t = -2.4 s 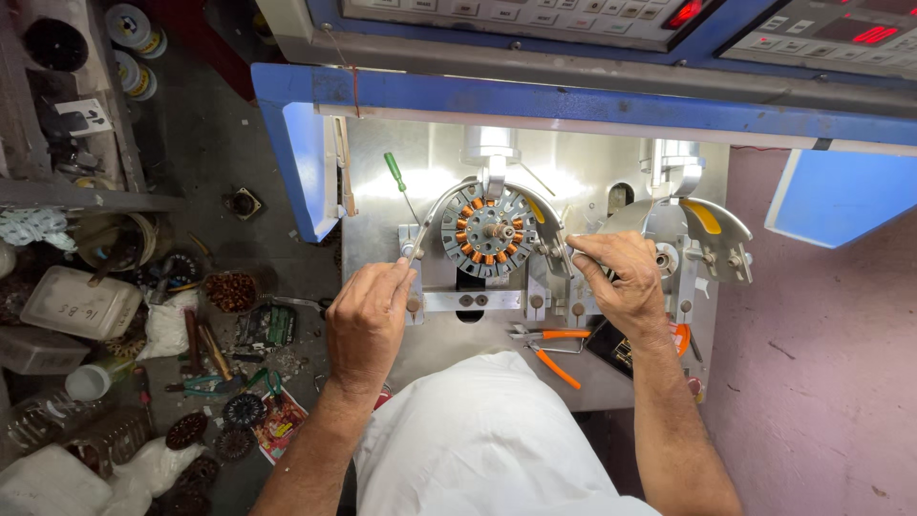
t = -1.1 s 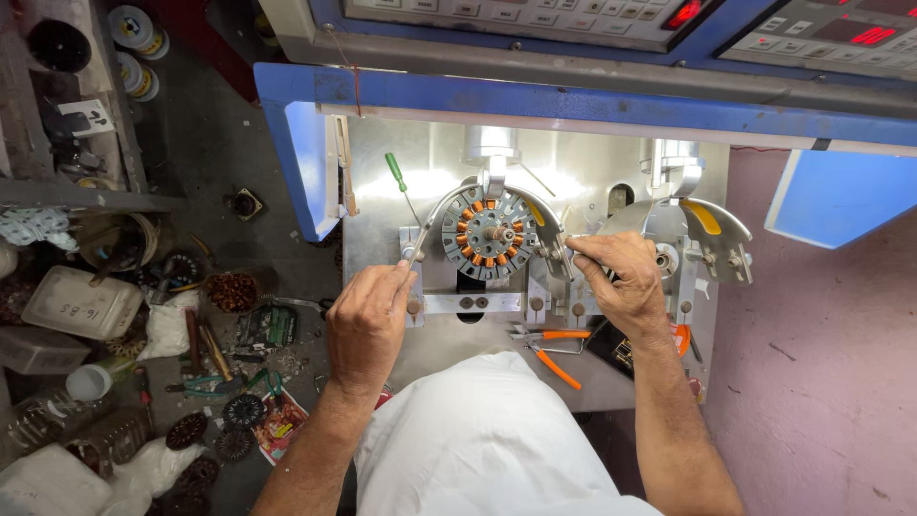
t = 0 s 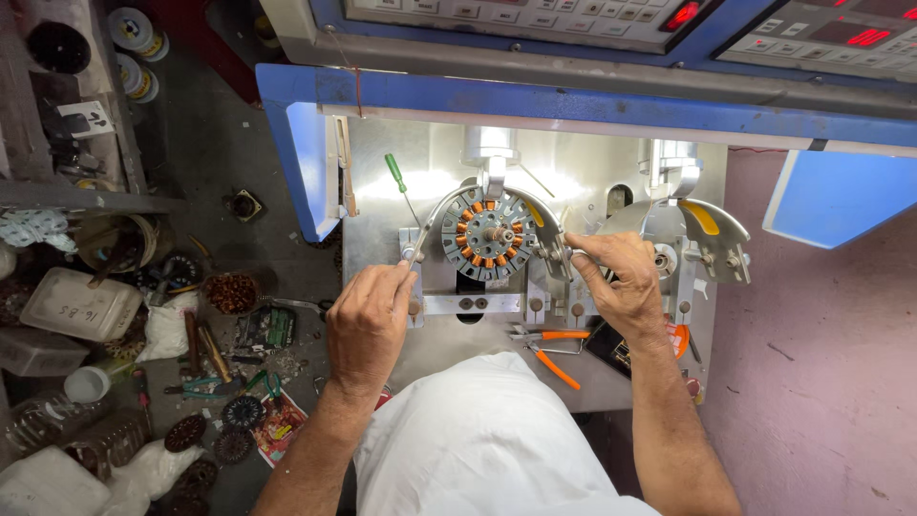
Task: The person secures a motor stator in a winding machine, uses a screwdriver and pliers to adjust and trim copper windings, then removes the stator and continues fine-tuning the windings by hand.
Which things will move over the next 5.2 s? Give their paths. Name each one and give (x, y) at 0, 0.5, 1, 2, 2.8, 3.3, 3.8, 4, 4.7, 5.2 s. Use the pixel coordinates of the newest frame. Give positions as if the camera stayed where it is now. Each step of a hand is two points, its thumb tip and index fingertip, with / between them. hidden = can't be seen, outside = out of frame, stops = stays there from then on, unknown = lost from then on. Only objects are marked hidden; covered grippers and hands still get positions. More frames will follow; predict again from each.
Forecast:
left hand: (411, 277)/(404, 270) (420, 269)/(415, 247) stops

